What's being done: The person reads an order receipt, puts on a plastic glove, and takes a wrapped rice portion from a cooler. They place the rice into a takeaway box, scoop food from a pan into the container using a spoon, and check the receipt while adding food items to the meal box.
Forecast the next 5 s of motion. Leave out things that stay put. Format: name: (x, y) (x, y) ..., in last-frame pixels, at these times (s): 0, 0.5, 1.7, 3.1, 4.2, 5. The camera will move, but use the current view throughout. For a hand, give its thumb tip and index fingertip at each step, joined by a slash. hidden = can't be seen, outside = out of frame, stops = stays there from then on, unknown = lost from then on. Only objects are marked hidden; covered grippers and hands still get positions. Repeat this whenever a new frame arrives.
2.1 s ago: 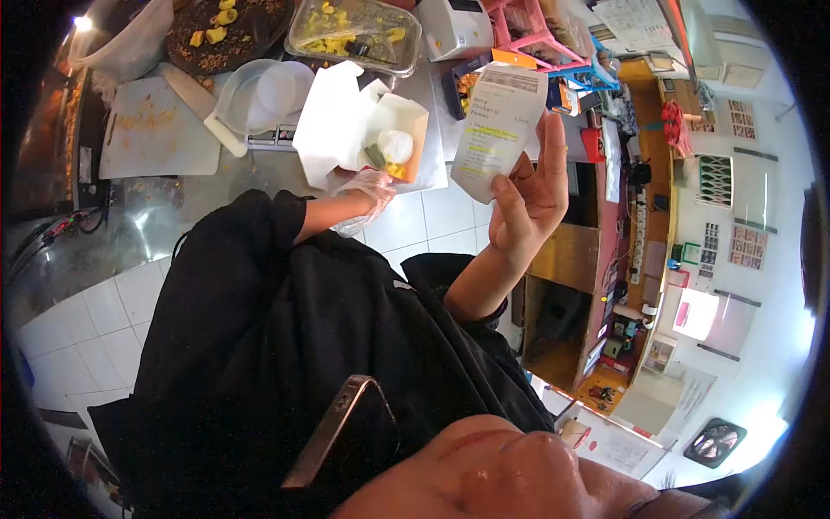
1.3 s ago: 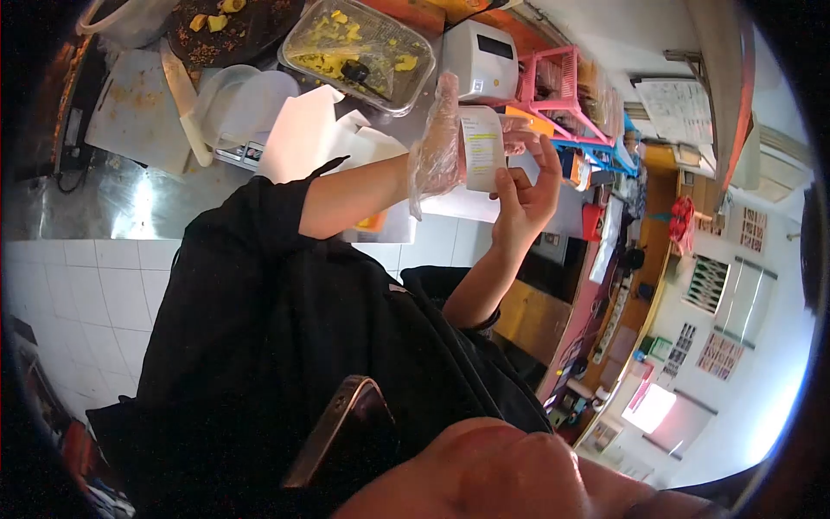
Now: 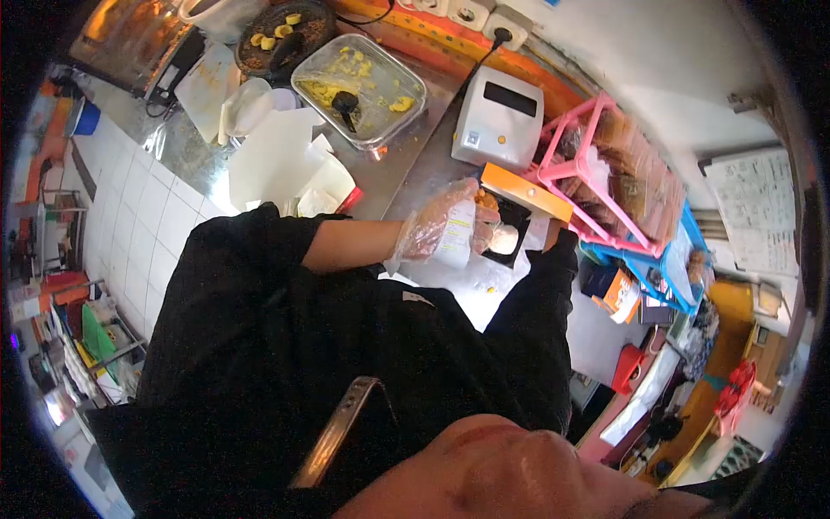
white paper order receipt: (455, 234) (435, 220) (411, 242) (161, 164) (155, 193) (248, 212)
orange-brown sauce packet: hidden hidden (556, 252) (243, 223) hidden hidden
left hand: (471, 178)/(496, 220) (447, 167)/(466, 197) (440, 195)/(455, 232) (175, 108)/(210, 137) (177, 141)/(203, 178) (290, 177)/(307, 201)
right hand: (555, 181)/(560, 176) (550, 176)/(556, 172) (568, 257)/(570, 250) (255, 255)/(267, 237) (225, 253)/(241, 253) (271, 243)/(282, 210)

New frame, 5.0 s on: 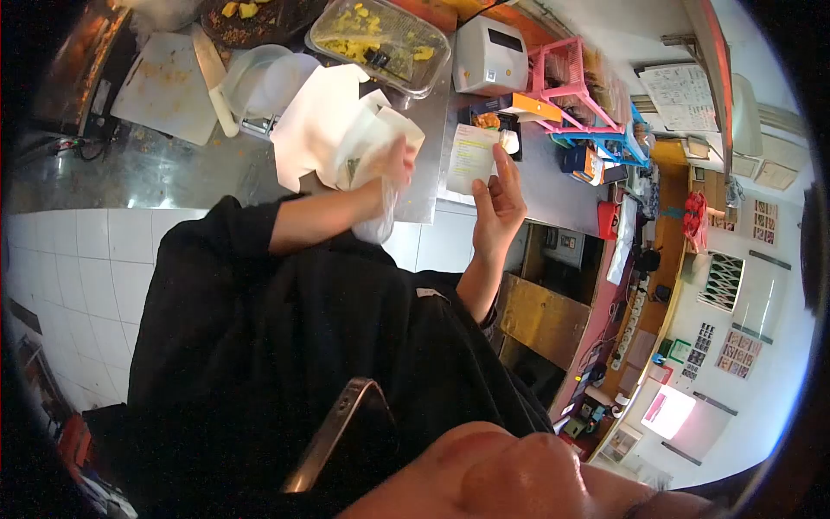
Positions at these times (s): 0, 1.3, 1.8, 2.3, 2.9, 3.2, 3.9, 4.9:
white paper order receipt: (472, 161) (410, 180) stops
white cardboard takeaway box: (357, 136) (352, 139) (349, 140) (370, 160) (356, 162) (356, 162) (365, 168) (374, 173)
orange-brown sauce packet: hidden hidden (392, 207) (392, 207) (448, 169) (464, 167) (374, 198) (383, 203)
left hand: (398, 132)/(413, 152) (407, 147)/(413, 157) (387, 116)/(396, 119) (352, 114)/(357, 108) (424, 143)/(428, 140) (440, 166)/(441, 155) (360, 138)/(358, 125) (386, 136)/(382, 122)
right hand: (478, 185)/(497, 151) (454, 203)/(461, 174) (449, 219)/(433, 200) (439, 235)/(431, 214) (457, 158)/(480, 113) (476, 150)/(504, 106) (386, 200)/(374, 174) (423, 257)/(425, 252)

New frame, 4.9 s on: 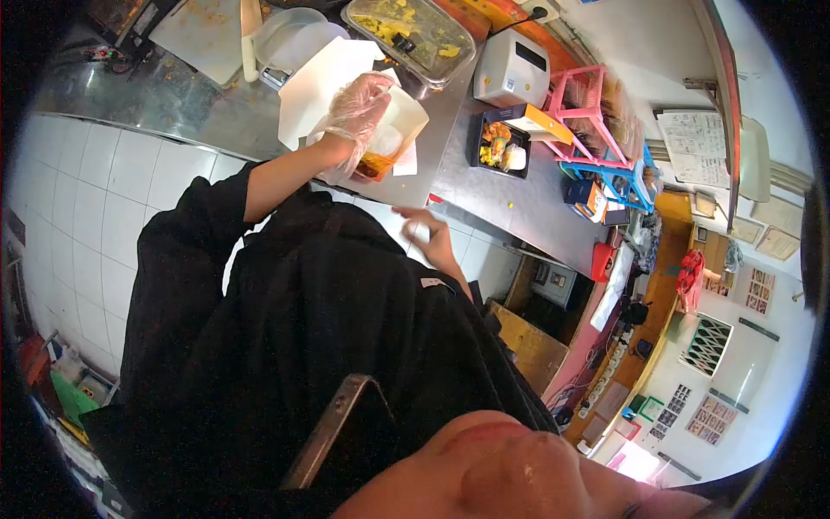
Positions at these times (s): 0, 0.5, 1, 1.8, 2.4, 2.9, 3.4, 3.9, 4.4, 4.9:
white paper order receipt: (406, 161) (401, 162) (501, 149) (520, 159) (517, 159) (516, 154) (515, 154) (517, 153) (509, 151) (506, 143)
white cardboard takeaway box: (367, 119) (351, 111) (360, 119) stops
left hand: (390, 100)/(390, 88) (403, 119)/(404, 107) (428, 191)/(434, 182) (438, 194)/(440, 187) stops
right hand: (403, 235)/(405, 231) (412, 146)/(427, 133) (515, 157)/(524, 138) (542, 170)/(566, 146) (516, 186)/(548, 147) (513, 179)/(547, 148) (512, 175)/(543, 143) (516, 171)/(545, 139) (507, 169)/(535, 136) (506, 161)/(539, 129)

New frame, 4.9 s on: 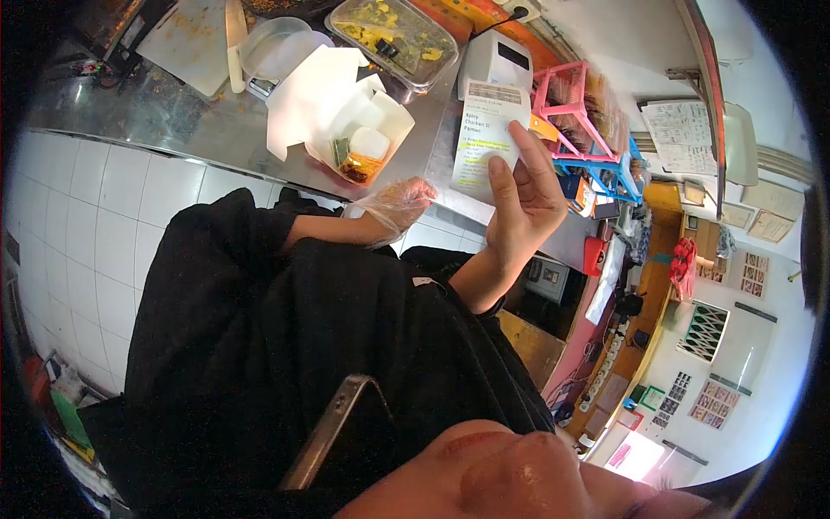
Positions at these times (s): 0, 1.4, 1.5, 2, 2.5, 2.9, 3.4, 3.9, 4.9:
white paper order receipt: (490, 143) (394, 152) stops
handful of yellow egg roll pieces: hidden hidden hidden hidden outside (450, 95) (508, 144) stops
left hand: (426, 201)/(429, 196) outside outside outside outside (465, 79)/(470, 93) (523, 142)/(515, 145) (508, 131)/(501, 130) outside
right hand: (492, 160)/(522, 128) (430, 160)/(455, 148) (433, 168)/(455, 157) (419, 185)/(439, 173) (431, 197)/(448, 188) (465, 205)/(479, 201) (482, 184)/(501, 190) (486, 183)/(501, 189) (483, 186)/(493, 190)

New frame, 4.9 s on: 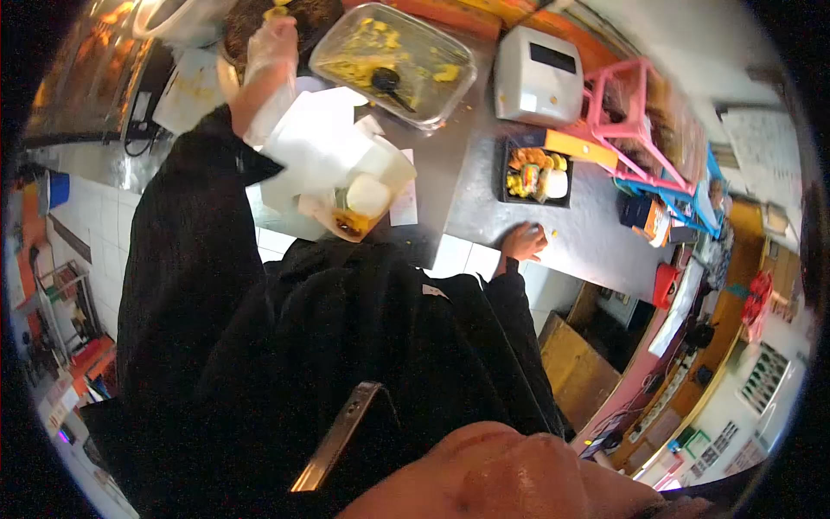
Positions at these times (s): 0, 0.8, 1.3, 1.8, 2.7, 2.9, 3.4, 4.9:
handful of yellow egg roll pieces: (276, 10) hidden hidden (322, 87) (566, 169) (570, 166) (572, 168) hidden
left hand: (291, 25)/(292, 24) (277, 0)/(280, 2) outside (323, 44)/(365, 59) (563, 173)/(564, 167) (562, 166)/(567, 159) (563, 163)/(572, 164) (572, 173)/(573, 161)
right hand: (527, 222)/(541, 226) (465, 295)/(475, 296) (468, 270)/(476, 268) (480, 263)/(486, 260) (460, 393)/(460, 395) (500, 378)/(505, 378) (524, 354)/(529, 352) (529, 354)/(531, 352)

